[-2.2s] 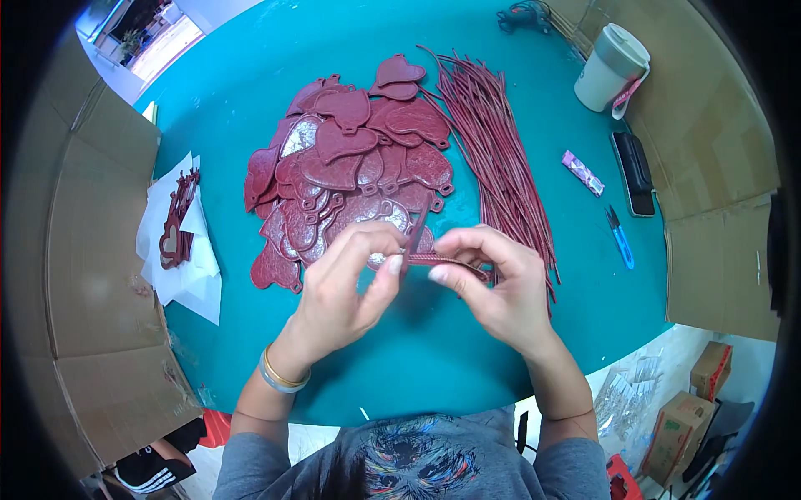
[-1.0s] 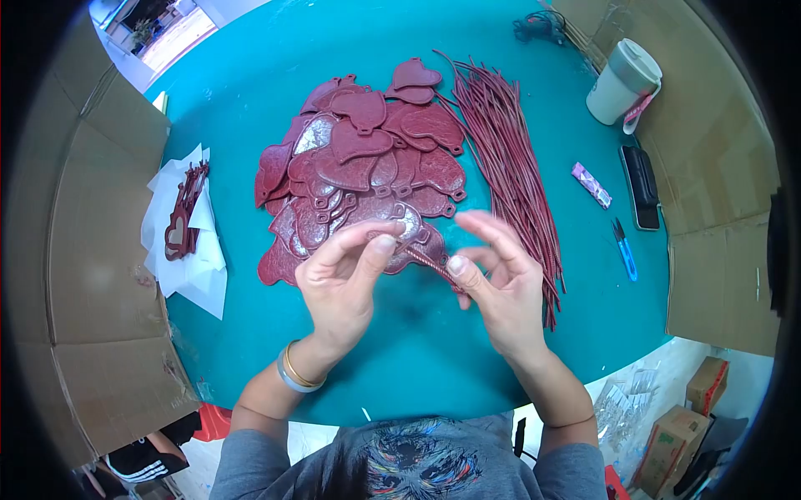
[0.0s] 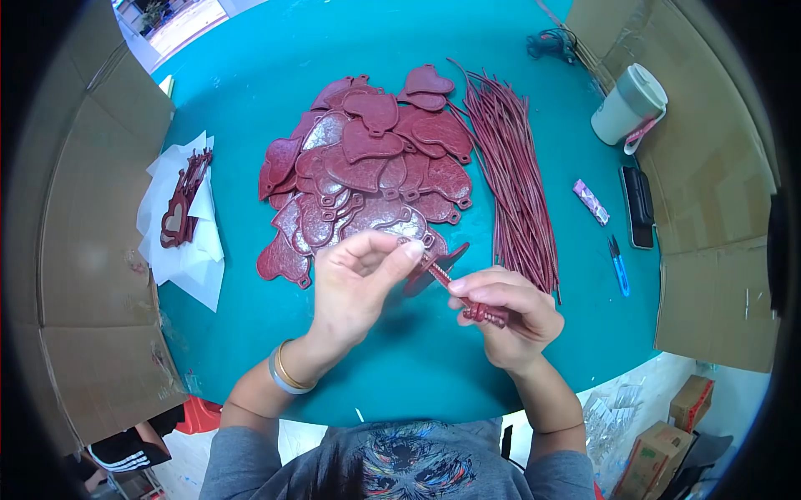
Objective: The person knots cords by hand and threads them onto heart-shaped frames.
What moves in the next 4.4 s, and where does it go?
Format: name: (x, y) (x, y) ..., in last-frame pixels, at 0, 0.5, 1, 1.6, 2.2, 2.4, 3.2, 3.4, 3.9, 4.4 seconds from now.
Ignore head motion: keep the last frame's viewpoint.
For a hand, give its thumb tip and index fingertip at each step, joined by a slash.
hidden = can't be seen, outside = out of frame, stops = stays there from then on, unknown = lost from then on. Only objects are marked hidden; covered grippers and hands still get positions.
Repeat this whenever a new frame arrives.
red heart-shaped frame: (434, 269) (419, 266) (425, 272) (426, 280) (431, 283) (431, 287) (431, 302) (418, 289) stops
dark red cord: (451, 285) (406, 285) (446, 278) (440, 275) (442, 274) (446, 270) (446, 269) (440, 266) (427, 261) (420, 255)
left hand: (412, 253)/(413, 248) (403, 242)/(398, 237) (422, 262)/(421, 249) (421, 262)/(423, 253) (429, 265)/(431, 250) (432, 269)/(441, 255) (438, 274)/(444, 251) (420, 256)/(424, 240) (409, 240)/(407, 228) (419, 254)/(422, 239)
right hand: (459, 315)/(469, 295) (424, 337)/(411, 325) (442, 304)/(447, 281) (448, 292)/(450, 269) (451, 282)/(451, 274) (451, 276)/(452, 268) (457, 267)/(451, 253) (458, 265)/(452, 254) (443, 273)/(440, 260) (437, 275)/(440, 255)

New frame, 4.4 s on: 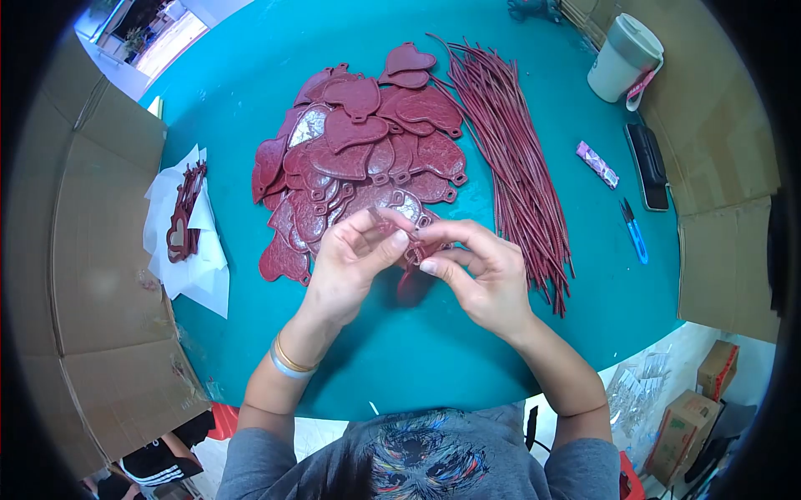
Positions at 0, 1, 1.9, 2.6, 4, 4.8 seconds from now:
red heart-shaped frame: (412, 280) (407, 266) (414, 268) (410, 265) (423, 322) (407, 308)
dark red cord: (407, 240) (404, 246) (391, 250) (401, 246) (395, 248) (391, 270)
left hand: (406, 239)/(408, 223) (396, 246)/(390, 205) (407, 277)/(390, 219) (404, 274)/(380, 216) (385, 235)/(345, 171) (399, 284)/(360, 219)
right hand: (428, 259)/(428, 237) (422, 277)/(426, 266) (420, 281)/(421, 275) (420, 286)/(419, 277) (412, 304)/(428, 296) (407, 299)/(415, 283)

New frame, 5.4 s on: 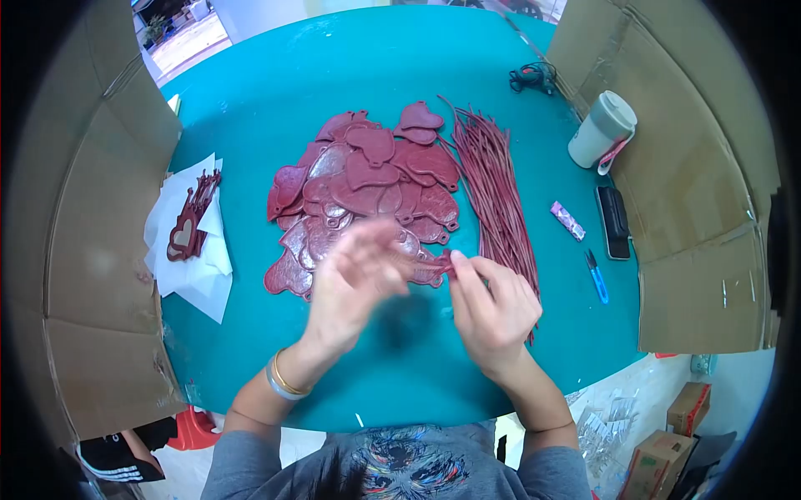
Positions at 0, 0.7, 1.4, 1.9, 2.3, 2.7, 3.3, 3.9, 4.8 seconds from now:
red heart-shaped frame: (451, 278) (418, 336) (398, 333) (408, 324) (412, 333) (423, 333) (429, 339) (420, 342) (429, 334)
dark red cord: (428, 264) (387, 266) (400, 278) (449, 258) (447, 280) (457, 261) (459, 259) (447, 265) (446, 262)
left hand: (401, 272)/(389, 219) (404, 275)/(400, 270) (402, 269)/(385, 274) (422, 297)/(426, 278) (432, 293)/(432, 285) (447, 304)/(427, 303) (442, 297)/(444, 290) (439, 297)/(449, 296) (444, 294)/(451, 309)
right hand: (458, 274)/(463, 259) (406, 314)/(411, 301) (400, 301)/(402, 291) (438, 266)/(437, 261) (434, 281)/(438, 273) (449, 265)/(448, 260) (457, 262)/(458, 267) (438, 275)/(437, 276) (439, 269)/(435, 270)

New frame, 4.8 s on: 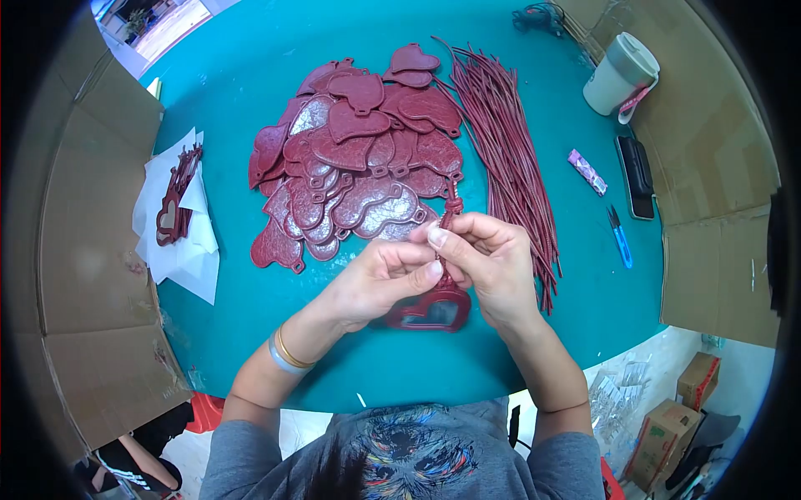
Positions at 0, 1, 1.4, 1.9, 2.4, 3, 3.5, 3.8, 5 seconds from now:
red heart-shaped frame: (429, 309) (401, 288) (325, 206) (308, 194) (159, 226) stops
dark red cord: (448, 220) (408, 193) (298, 112) (281, 103) (178, 178) stops
dark red cord: hidden hidden hidden hidden hidden (497, 232) (512, 170) (416, 250) (310, 273)
left hand: (443, 264)/(453, 281) (393, 265)/(390, 221) (240, 143)/(299, 149) (284, 170)/(287, 128) (140, 213)/(120, 204) outside (327, 267)/(356, 230) (387, 142)/(410, 141) (295, 166)/(293, 145)
right hand: (436, 232)/(432, 233) (381, 172)/(389, 172) (204, 462)/(189, 439) (163, 446)/(145, 419) (351, 399)/(322, 374) (496, 215)/(507, 205) (527, 166)/(511, 175) (418, 250)/(403, 253) (316, 164)/(319, 144)

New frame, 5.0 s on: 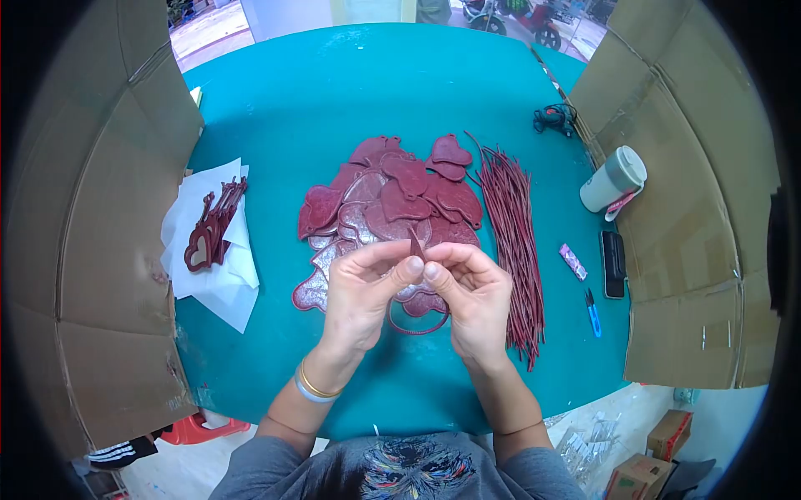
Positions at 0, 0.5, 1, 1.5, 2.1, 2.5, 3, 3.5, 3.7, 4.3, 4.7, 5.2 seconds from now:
dark red cord: (417, 332) (412, 321) (431, 324) (438, 336) (456, 265) (423, 288) (442, 281) (453, 249) (445, 249) (446, 249) (458, 265) (432, 261)
left hand: (417, 265)/(413, 249) (411, 271)/(405, 256) (437, 280)/(436, 263) (440, 297)/(442, 286) (443, 289)/(447, 294) (407, 289)/(414, 283) (427, 284)/(432, 257) (414, 263)/(428, 252) (414, 254)/(418, 244) (424, 263)/(424, 258) (420, 266)/(424, 267) (422, 264)/(416, 264)
right hand: (428, 266)/(427, 250) (425, 272)/(428, 259) (445, 271)/(447, 249) (448, 282)/(444, 268) (472, 248)/(459, 240) (432, 285)/(429, 278) (446, 265)/(444, 292) (433, 259)/(422, 250) (435, 252)/(425, 266) (454, 246)/(435, 245) (452, 274)/(437, 267) (441, 272)/(440, 257)

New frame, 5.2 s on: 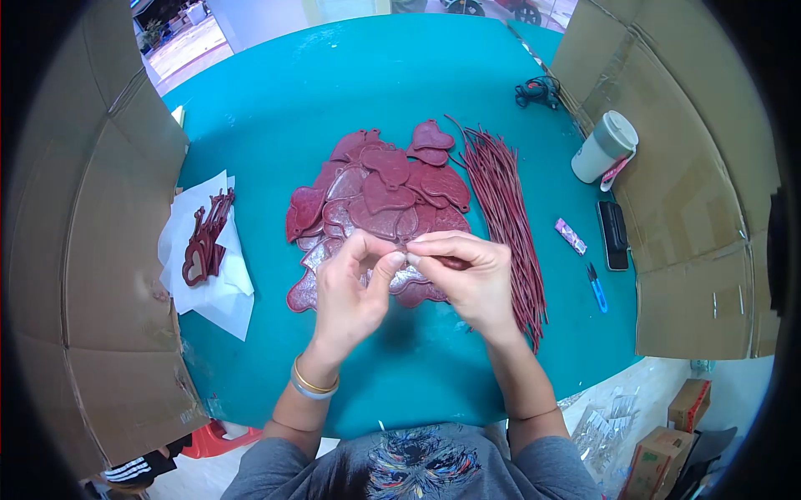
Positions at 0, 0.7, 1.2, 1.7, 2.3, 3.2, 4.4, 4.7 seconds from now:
dark red cord: (407, 249) (430, 238) (409, 263) (428, 253) (430, 269) (412, 261) (394, 283) (389, 289)
left hand: (398, 253)/(392, 254) (410, 257)/(415, 241) (402, 260)/(397, 263) (397, 264)/(407, 276) (414, 288)/(410, 276) (395, 259)/(394, 278) (385, 264)/(371, 281) (370, 256)/(355, 277)
right hand: (417, 260)/(415, 244) (433, 237)/(437, 219) (422, 263)/(416, 245) (453, 250)/(453, 247) (448, 267)/(446, 269) (424, 278)/(425, 254) (398, 291)/(402, 298) (387, 303)/(392, 314)

